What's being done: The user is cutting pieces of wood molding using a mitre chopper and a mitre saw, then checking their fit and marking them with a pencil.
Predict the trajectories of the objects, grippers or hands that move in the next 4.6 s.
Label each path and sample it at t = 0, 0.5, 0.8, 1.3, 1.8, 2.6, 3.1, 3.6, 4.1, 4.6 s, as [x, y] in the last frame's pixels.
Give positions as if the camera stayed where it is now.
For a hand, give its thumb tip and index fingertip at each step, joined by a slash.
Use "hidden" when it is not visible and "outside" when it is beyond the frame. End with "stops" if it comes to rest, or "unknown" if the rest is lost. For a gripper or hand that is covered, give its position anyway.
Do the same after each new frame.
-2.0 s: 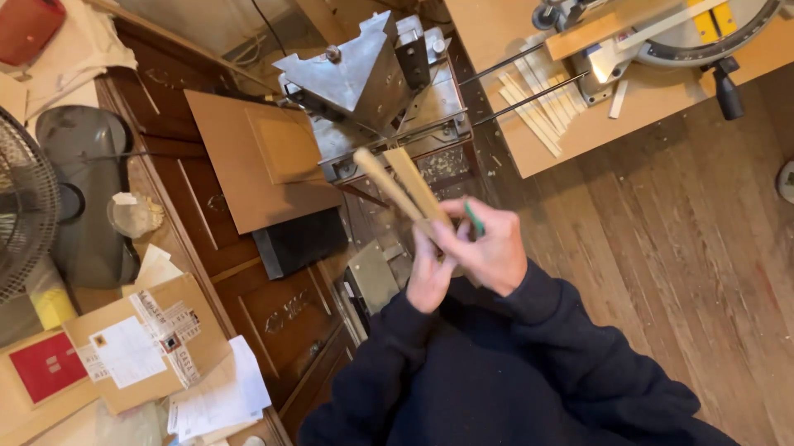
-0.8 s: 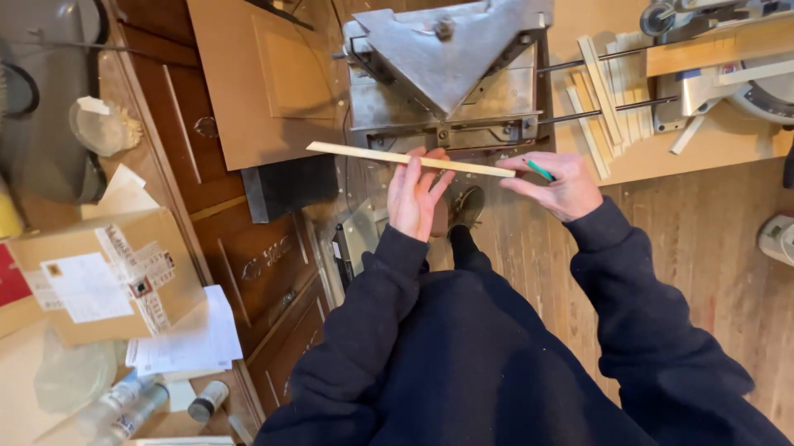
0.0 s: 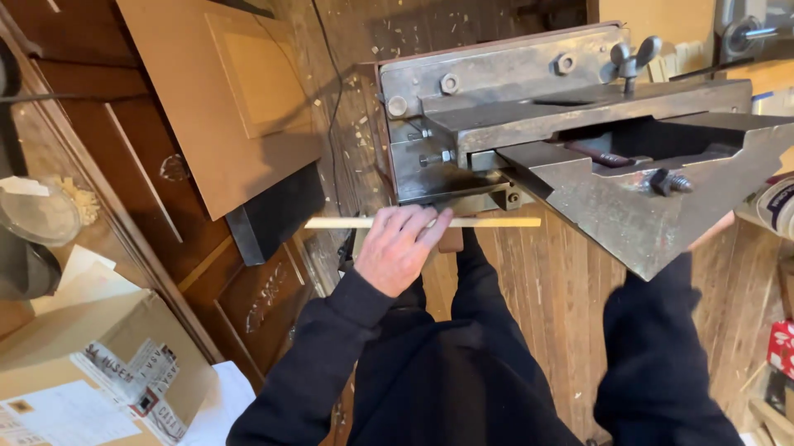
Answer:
long mitred wood molding strip: [423, 223] [425, 191] [429, 189] [434, 191] [434, 195] [434, 198] [438, 195] [439, 198] [434, 192] [432, 185]
left hand: [427, 240]/[448, 208] [443, 206]/[459, 186] [459, 203]/[467, 181] [452, 203]/[473, 178] [450, 199]/[469, 177] [455, 204]/[467, 185] [460, 203]/[473, 186] [461, 201]/[473, 185] [457, 200]/[470, 181] [458, 194]/[470, 174]
right hand: [587, 225]/[595, 214] [573, 229]/[578, 225] [582, 253]/[582, 252] [608, 160]/[600, 165] [645, 120]/[620, 134] [545, 202]/[550, 184] [543, 198]/[549, 179] [545, 201]/[549, 183] [634, 120]/[645, 109] [621, 119]/[622, 120]

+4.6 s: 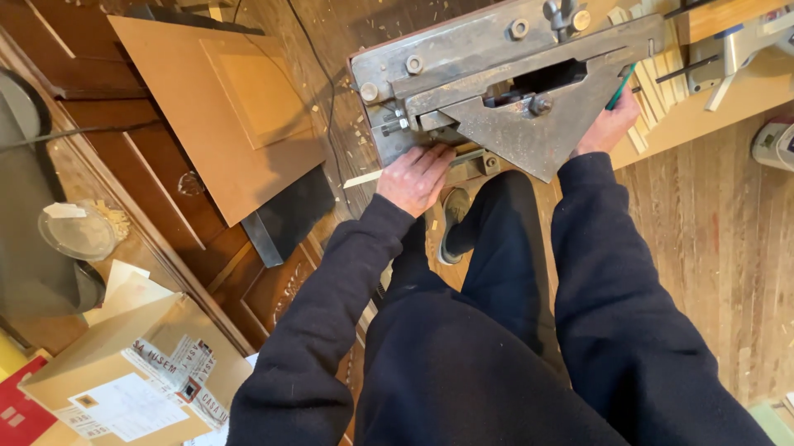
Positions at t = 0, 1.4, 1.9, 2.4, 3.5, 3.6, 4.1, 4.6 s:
green pencil: [619, 89] [609, 105] [607, 84] [605, 92] hidden hidden hidden hidden
left hand: [442, 169]/[450, 148] [430, 179]/[449, 148] stops
right hand: [589, 80]/[591, 81] [594, 81]/[588, 84] [595, 78]/[589, 88] [596, 81]/[585, 98] [590, 85]/[581, 88] stops

